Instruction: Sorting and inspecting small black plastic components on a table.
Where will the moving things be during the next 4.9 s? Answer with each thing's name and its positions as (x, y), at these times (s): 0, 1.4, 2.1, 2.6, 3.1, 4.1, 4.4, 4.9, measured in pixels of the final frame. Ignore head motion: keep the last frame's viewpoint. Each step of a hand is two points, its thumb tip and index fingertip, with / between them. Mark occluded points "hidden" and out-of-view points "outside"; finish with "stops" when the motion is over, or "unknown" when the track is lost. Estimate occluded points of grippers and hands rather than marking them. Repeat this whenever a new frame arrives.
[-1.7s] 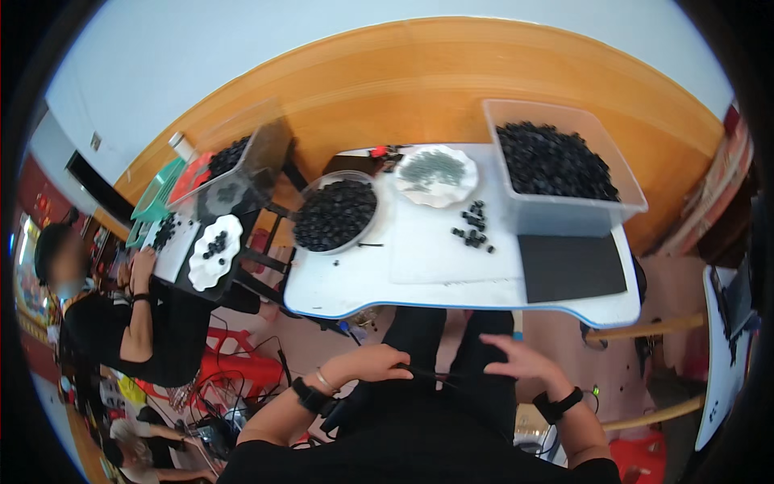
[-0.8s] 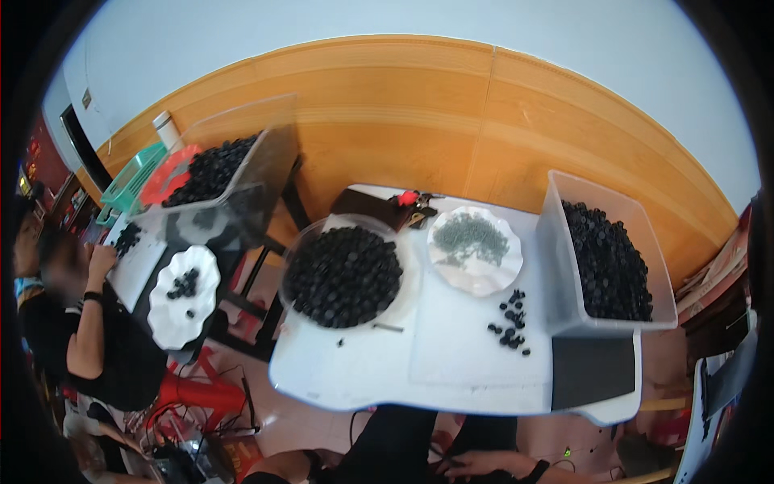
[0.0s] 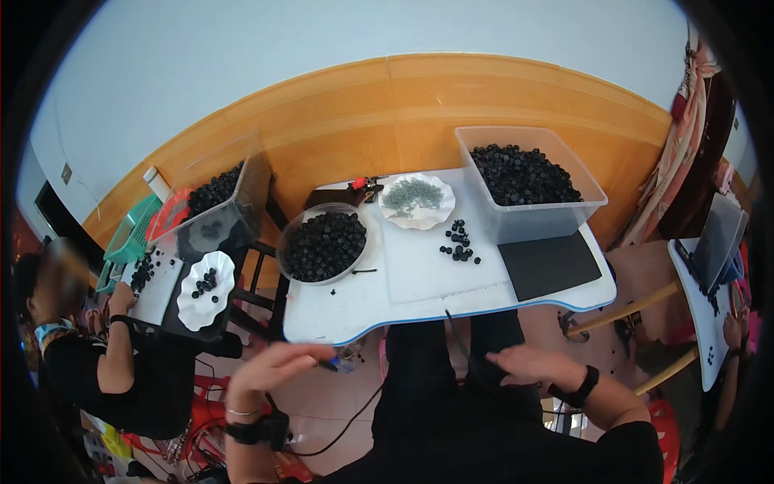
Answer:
left hand: (315, 362)/(330, 352) (643, 447)/(626, 425) outside/(516, 483) unknown
right hand: (501, 382)/(490, 357) (528, 252)/(517, 230) (507, 281)/(502, 266) (547, 256)/(537, 261) (551, 255)/(546, 257) (550, 268)/(544, 267) (503, 272)/(496, 265) (480, 272)/(482, 264)

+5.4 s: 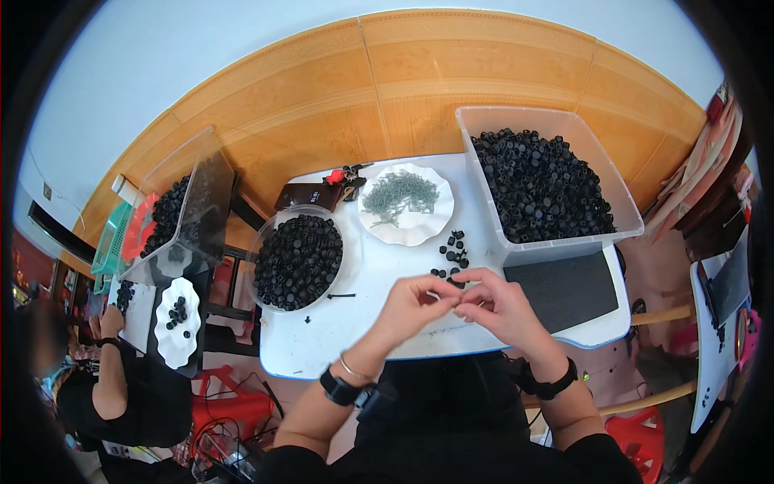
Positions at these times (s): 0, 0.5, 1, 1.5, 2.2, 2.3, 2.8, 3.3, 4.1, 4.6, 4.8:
small black plastic insert: (434, 272) (433, 273) (442, 300) (452, 308) (450, 317) (450, 318) (457, 310) (453, 319) (502, 290) (495, 296) (501, 293)
left hand: (453, 301)/(457, 294) (433, 277)/(435, 264) (434, 298)/(437, 292) (440, 308)/(441, 302) (443, 317)/(444, 309) (443, 318)/(443, 311) (448, 308)/(448, 305) (440, 314)/(445, 314) (437, 279)/(443, 269) (446, 285)/(452, 272) (452, 286)/(456, 276)
right hand: (461, 306)/(460, 277) (479, 301)/(478, 294) (474, 300)/(475, 292) (466, 312)/(467, 306) (463, 323)/(462, 315) (462, 322)/(460, 314) (458, 321)/(461, 301) (456, 331)/(455, 311) (499, 298)/(493, 281) (490, 305)/(490, 290) (498, 300)/(498, 286)

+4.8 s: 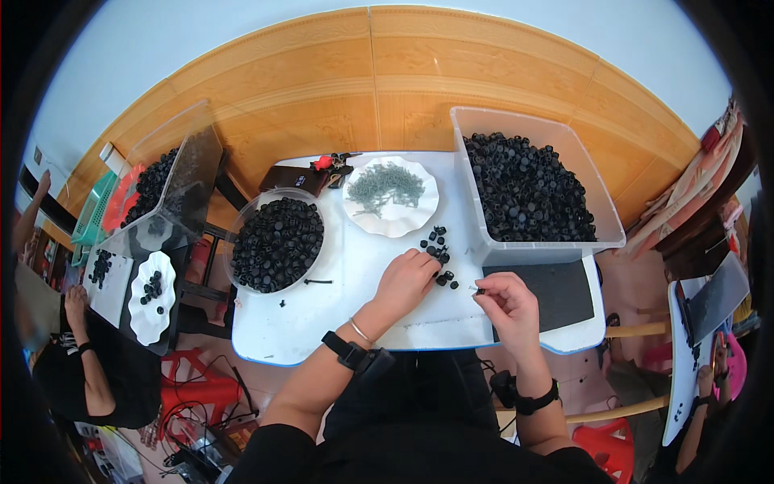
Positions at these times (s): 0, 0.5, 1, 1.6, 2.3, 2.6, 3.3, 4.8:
small black plastic insert: (480, 290) (456, 311) (437, 330) (430, 335) (426, 339) (423, 341) hidden hidden
round black plastic cap: (435, 273) (424, 303) (421, 331) (416, 328) (418, 333) (418, 335) (413, 346) (426, 330)
left hand: (431, 281)/(436, 272) (422, 316)/(427, 299) (417, 342)/(425, 323) (409, 337)/(412, 319) (412, 344)/(422, 319) (411, 342)/(422, 321) (406, 344)/(414, 332) (419, 340)/(411, 322)
right hand: (476, 298)/(478, 283) (453, 318)/(455, 302) (435, 335)/(439, 323) (430, 339)/(431, 325) (430, 344)/(429, 328) (429, 347)/(427, 331) (419, 364)/(403, 327) (422, 346)/(421, 319)

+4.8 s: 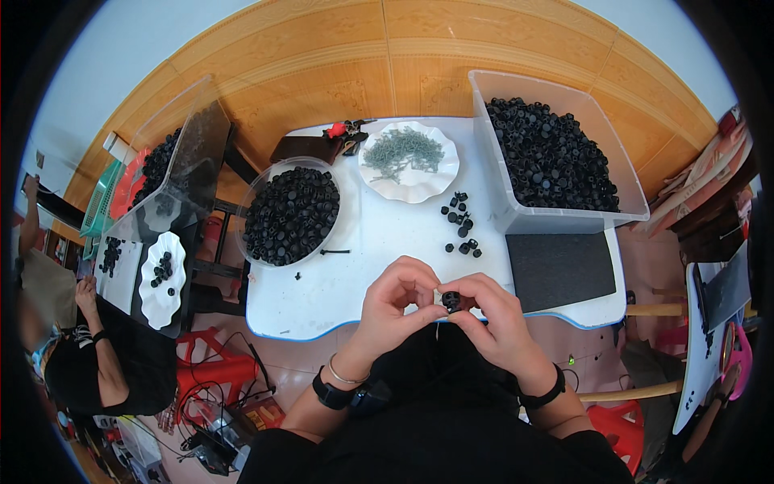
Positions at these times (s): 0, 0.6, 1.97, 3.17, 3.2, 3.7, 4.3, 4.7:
round black plastic cap: (451, 300) (451, 301) (460, 306) (468, 314) stops
left hand: (444, 311)/(436, 292) (445, 314)/(458, 303) (446, 310)/(453, 291) (467, 343)/(471, 285) (468, 342)/(471, 285) (467, 338)/(471, 286) (469, 338)/(475, 288) (462, 331)/(471, 285)
right hand: (446, 317)/(446, 289) (449, 323)/(443, 296) (453, 321)/(454, 291) (459, 323)/(460, 299) (460, 323)/(460, 299) (460, 320)/(461, 299) (460, 317)/(466, 294) (455, 317)/(465, 293)

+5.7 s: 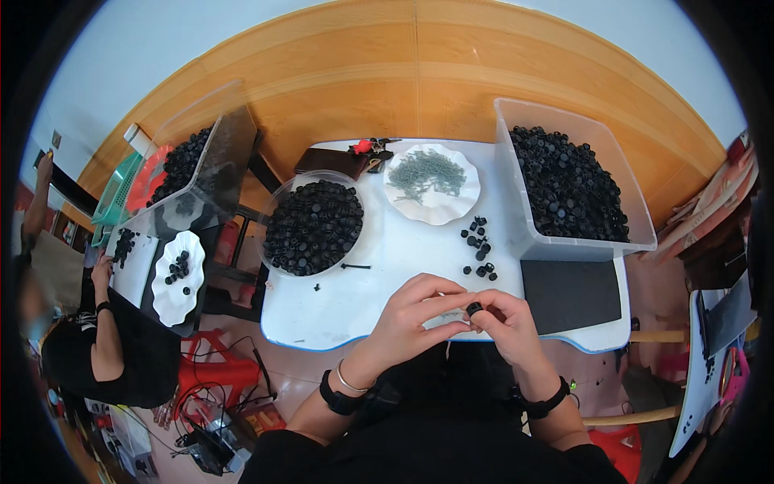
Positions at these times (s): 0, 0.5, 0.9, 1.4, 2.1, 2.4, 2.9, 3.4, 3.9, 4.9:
white scalloped plate of small springs: (432, 184) (432, 184) (432, 184) (432, 184) (431, 181) (431, 184) (426, 244) (406, 246) stops
round black plastic cap: (474, 310) (441, 307) hidden hidden hidden hidden hidden hidden hidden hidden
small black plastic insert: (467, 270) (467, 270) (467, 270) hidden hidden hidden hidden hidden hidden (432, 291)
left hand: (462, 328)/(472, 295) (436, 313)/(446, 291) (348, 231)/(343, 200) (467, 277)/(471, 268) (392, 281)/(397, 272) (383, 270)/(388, 261) (379, 267)/(381, 257) (417, 302)/(420, 293) (413, 287)/(414, 282) (420, 292)/(430, 279)
right hand: (468, 318)/(462, 306) (446, 320)/(436, 295) (499, 276)/(495, 258) (498, 284)/(497, 270) (418, 220)/(417, 214) (426, 227)/(425, 224) (427, 303)/(423, 299) (449, 262)/(446, 261) (458, 260)/(453, 255) (464, 288)/(458, 274)

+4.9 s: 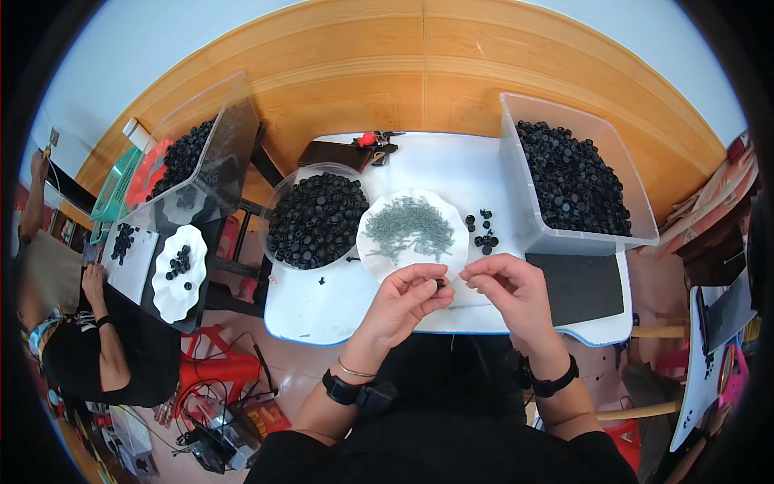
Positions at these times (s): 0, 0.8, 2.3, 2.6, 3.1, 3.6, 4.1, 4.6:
small black plastic insert: (440, 283) (458, 294) (459, 292) (461, 298) (479, 302) (510, 283) (536, 266) (521, 273)
left hand: (430, 284)/(439, 271) (450, 296)/(461, 286) (448, 295)/(456, 280) (453, 300)/(458, 289) (468, 295)/(467, 293) (486, 274)/(484, 254) (484, 268)/(488, 255) (477, 281)/(481, 266)
right hand: (474, 280)/(468, 266) (471, 292)/(471, 282) (472, 295)/(472, 290) (467, 303)/(472, 296) (472, 314)/(480, 290) (518, 286)/(525, 268) (533, 276)/(536, 257) (525, 276)/(522, 265)

